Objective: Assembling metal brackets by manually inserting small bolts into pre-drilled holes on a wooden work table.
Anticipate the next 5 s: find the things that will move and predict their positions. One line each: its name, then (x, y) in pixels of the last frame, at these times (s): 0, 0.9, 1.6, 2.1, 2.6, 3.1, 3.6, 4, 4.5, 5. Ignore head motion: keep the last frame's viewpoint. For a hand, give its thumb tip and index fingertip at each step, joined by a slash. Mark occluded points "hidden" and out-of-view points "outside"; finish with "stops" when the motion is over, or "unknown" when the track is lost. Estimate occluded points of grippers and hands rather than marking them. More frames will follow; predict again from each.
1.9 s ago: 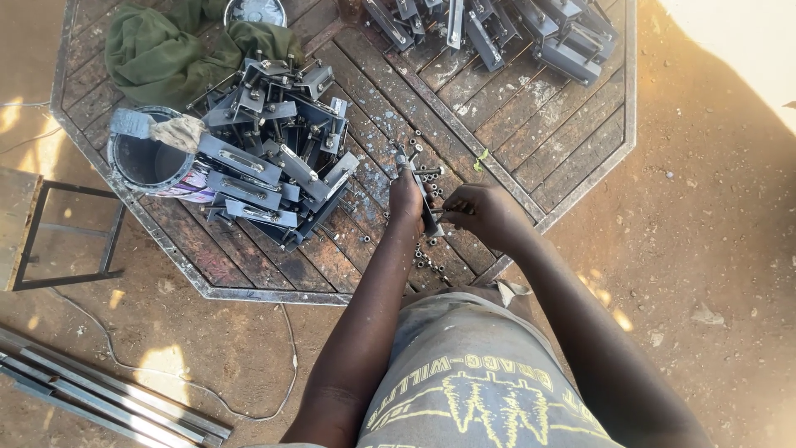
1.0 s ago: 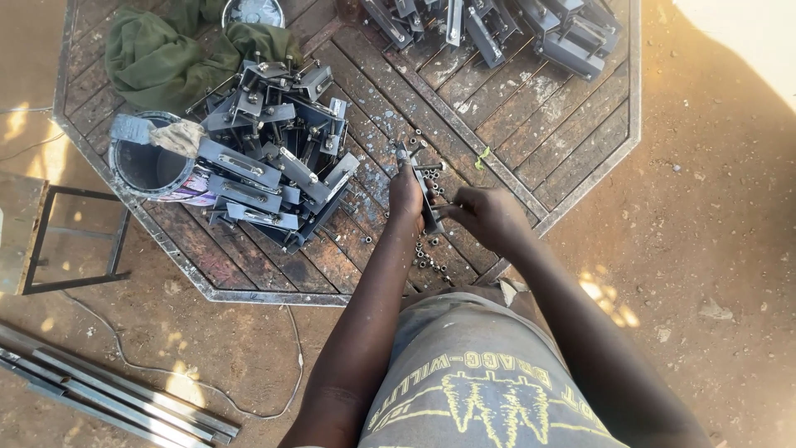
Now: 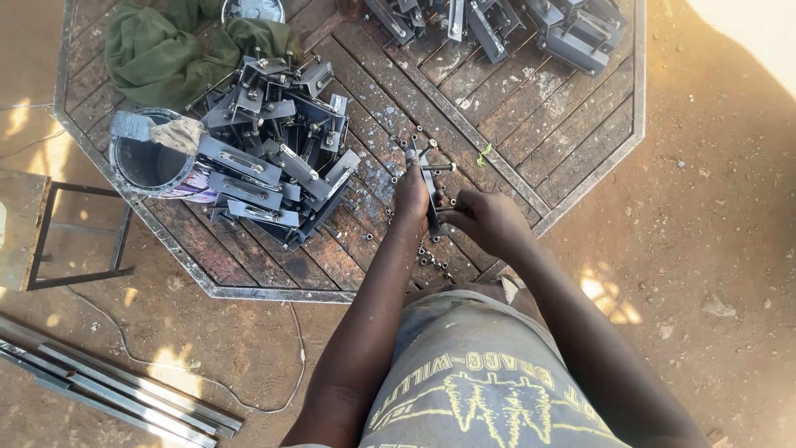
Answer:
grey metal angle bracket with bolts: (428, 195) (449, 204) (447, 207) (434, 192) (433, 197) (270, 93) (234, 72) (253, 100) stops
grey metal angle bracket with bolts: hidden hidden hidden hidden hidden hidden hidden hidden (606, 3) (589, 11)
grey metal angle bracket with bolts: hidden hidden hidden hidden hidden hidden hidden hidden outside (601, 4)
left hand: (416, 162)/(433, 175) (448, 167)/(465, 188) (455, 163)/(467, 188) (421, 158)/(447, 174) (421, 163)/(440, 174) (290, 69)/(277, 76) (259, 56)/(229, 50) (458, 205)/(457, 208) (528, 74)/(518, 82) (535, 123)/(518, 130)
right hand: (445, 217)/(458, 213) (486, 169)/(484, 197) (483, 161)/(487, 174) (469, 202)/(468, 228) (466, 196)/(463, 228) (450, 203)/(449, 210) (443, 199)/(446, 200) (457, 219)/(458, 219) (574, 40)/(586, 25) (580, 26)/(589, 16)

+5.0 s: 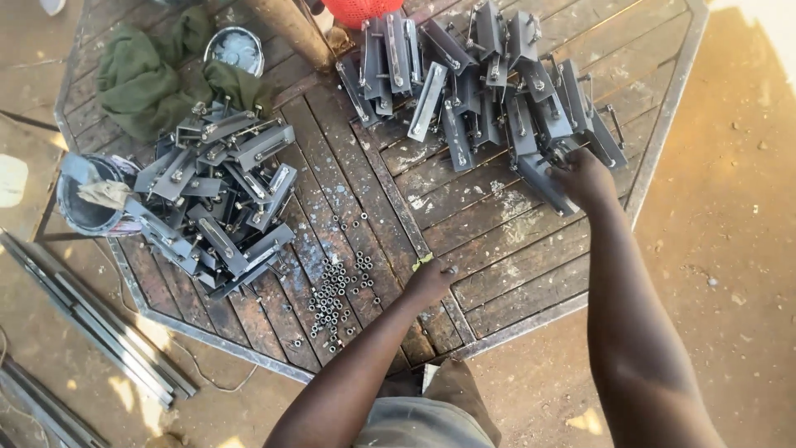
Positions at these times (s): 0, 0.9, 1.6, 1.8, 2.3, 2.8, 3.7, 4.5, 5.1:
grey metal angle bracket with bolts: (546, 184) (463, 244) (429, 263) (427, 262) (365, 276) (324, 339) (277, 328) (292, 324) (304, 332)
grey metal angle bracket with bolts: (566, 156) (483, 236) (463, 253) stops
grey metal angle bracket with bolts: (580, 153) (503, 238) (491, 247) stops
left hand: (451, 275)/(443, 267) (433, 266)/(427, 264) (418, 276)/(419, 284) (395, 276)/(393, 283) (373, 266)/(383, 271) (289, 319)/(311, 322) (239, 302)/(262, 309) (247, 334)/(271, 320) (242, 345)/(271, 335)
right hand: (545, 174)/(563, 162) (460, 265)/(470, 266) (412, 298)/(432, 258) (414, 287)/(430, 255) (363, 301)/(365, 285) (346, 296)/(337, 267) (335, 282)/(339, 279) (317, 313)/(304, 317) (309, 344)/(302, 334)

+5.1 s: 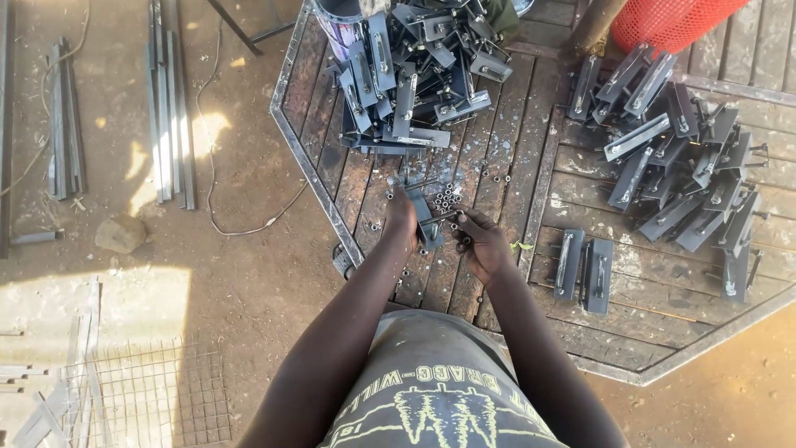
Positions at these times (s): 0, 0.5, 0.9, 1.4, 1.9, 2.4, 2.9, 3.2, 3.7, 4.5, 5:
left hand: (398, 182)/(403, 197) (394, 192)/(414, 198) (390, 173)/(413, 185) (404, 168)/(406, 171) (392, 173)/(420, 186) (416, 179)/(425, 187) (403, 177)/(428, 187) (407, 177)/(431, 188) (409, 178)/(433, 190) (421, 179)/(428, 184) (426, 178)/(440, 189)
right hand: (461, 220)/(457, 210) (455, 224)/(461, 223) (449, 225)/(454, 223) (453, 213)/(447, 219) (448, 220)/(441, 217) (459, 215)/(448, 235) (459, 225)/(454, 216) (455, 232)/(452, 218) (458, 232)/(455, 223) (463, 226)/(459, 234) (458, 234)/(457, 225)

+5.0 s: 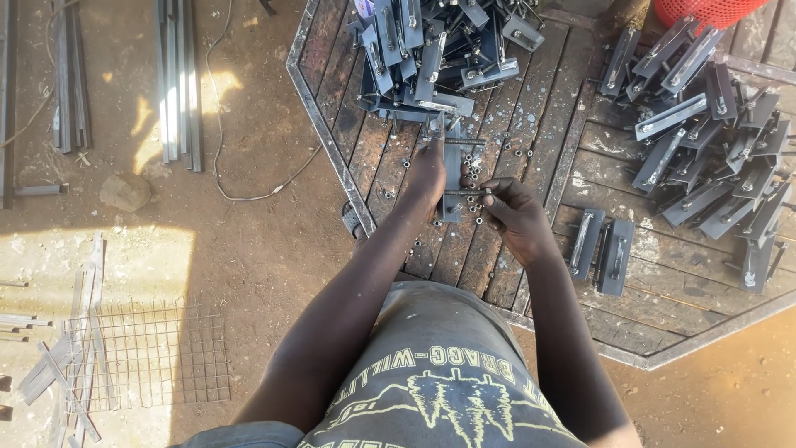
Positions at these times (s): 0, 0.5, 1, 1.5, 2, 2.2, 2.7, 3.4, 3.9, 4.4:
grey metal angle bracket with bolts: (451, 182) (454, 190) (455, 188) (457, 183) (448, 147) (467, 146) (458, 149) (441, 156) (436, 165) (443, 164)
left hand: (455, 139)/(466, 153) (448, 152)/(456, 167) (451, 147)/(457, 166) (450, 143)/(459, 156) (436, 107)/(446, 129) (465, 96)/(465, 123) (440, 117)/(454, 134) (423, 138)/(443, 146) (402, 151)/(420, 157) (417, 146)/(437, 153)
right hand: (486, 198)/(484, 189) (495, 184)/(481, 201) (492, 190)/(474, 218) (494, 192)/(478, 179) (526, 187)/(514, 176) (536, 178)/(518, 168) (514, 191)/(501, 181) (483, 216)/(484, 199) (489, 198)/(484, 186) (481, 203)/(484, 187)

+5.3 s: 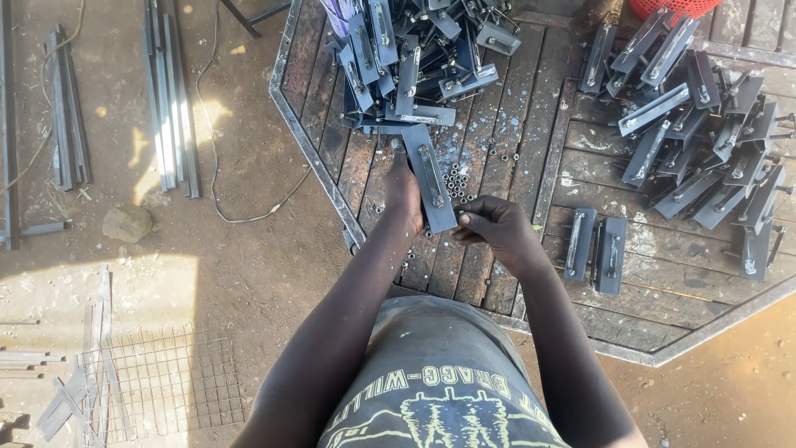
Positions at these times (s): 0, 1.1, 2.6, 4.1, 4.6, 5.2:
grey metal angle bracket with bolts: (429, 178) (434, 175) (427, 187) (462, 194) (469, 199) (462, 202)
long dark bolt: hidden hidden (496, 210) (488, 176) (493, 182) (485, 185)
left hand: (410, 154)/(429, 159) (416, 151)/(434, 156) (408, 155)/(426, 171) (468, 159)/(473, 167) (475, 164)/(482, 174) (472, 167)/(471, 175)
right hand: (459, 217)/(455, 213) (473, 187)/(459, 221) (498, 205)/(495, 205) (510, 186)/(509, 177) (528, 176)/(502, 181) (516, 181)/(491, 208)

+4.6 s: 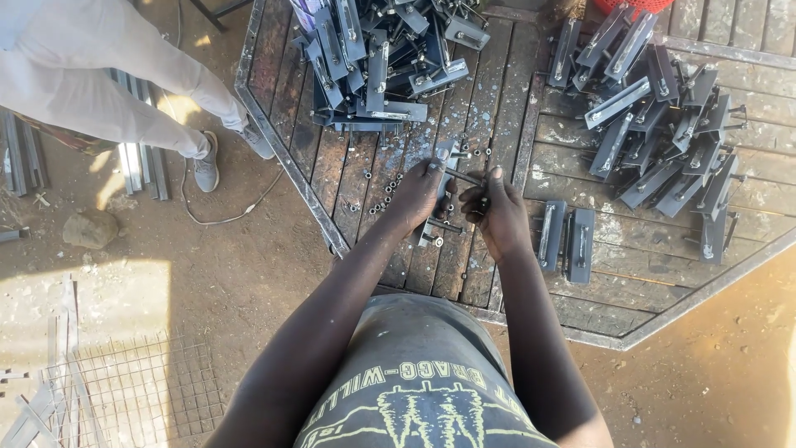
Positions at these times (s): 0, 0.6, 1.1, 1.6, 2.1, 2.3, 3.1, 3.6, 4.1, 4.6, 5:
grey metal angle bracket with bolts: (440, 194) (434, 197) (429, 196) (432, 201) (429, 197) (424, 196) (425, 193) stops
long dark bolt: (463, 177) (455, 180) (447, 184) (455, 191) (450, 185) (447, 183) (445, 184) (451, 185) (449, 183) (446, 186) (444, 187)
left hand: (444, 159)/(452, 168) (441, 162)/(442, 170) (433, 167)/(440, 176) (441, 169)/(449, 178) (440, 168)/(443, 173) (444, 170)/(434, 168) (436, 186)/(431, 172) (442, 189)/(434, 171) (441, 186)/(430, 169) stops
right hand: (496, 169)/(471, 175) (485, 175)/(462, 202) (468, 186)/(457, 207) (485, 180)/(460, 211) (488, 191)/(483, 190) (495, 192)/(496, 181) (455, 169)/(453, 154) (463, 157)/(469, 172) (460, 172)/(456, 154) (456, 170)/(460, 163) (457, 170)/(453, 156)

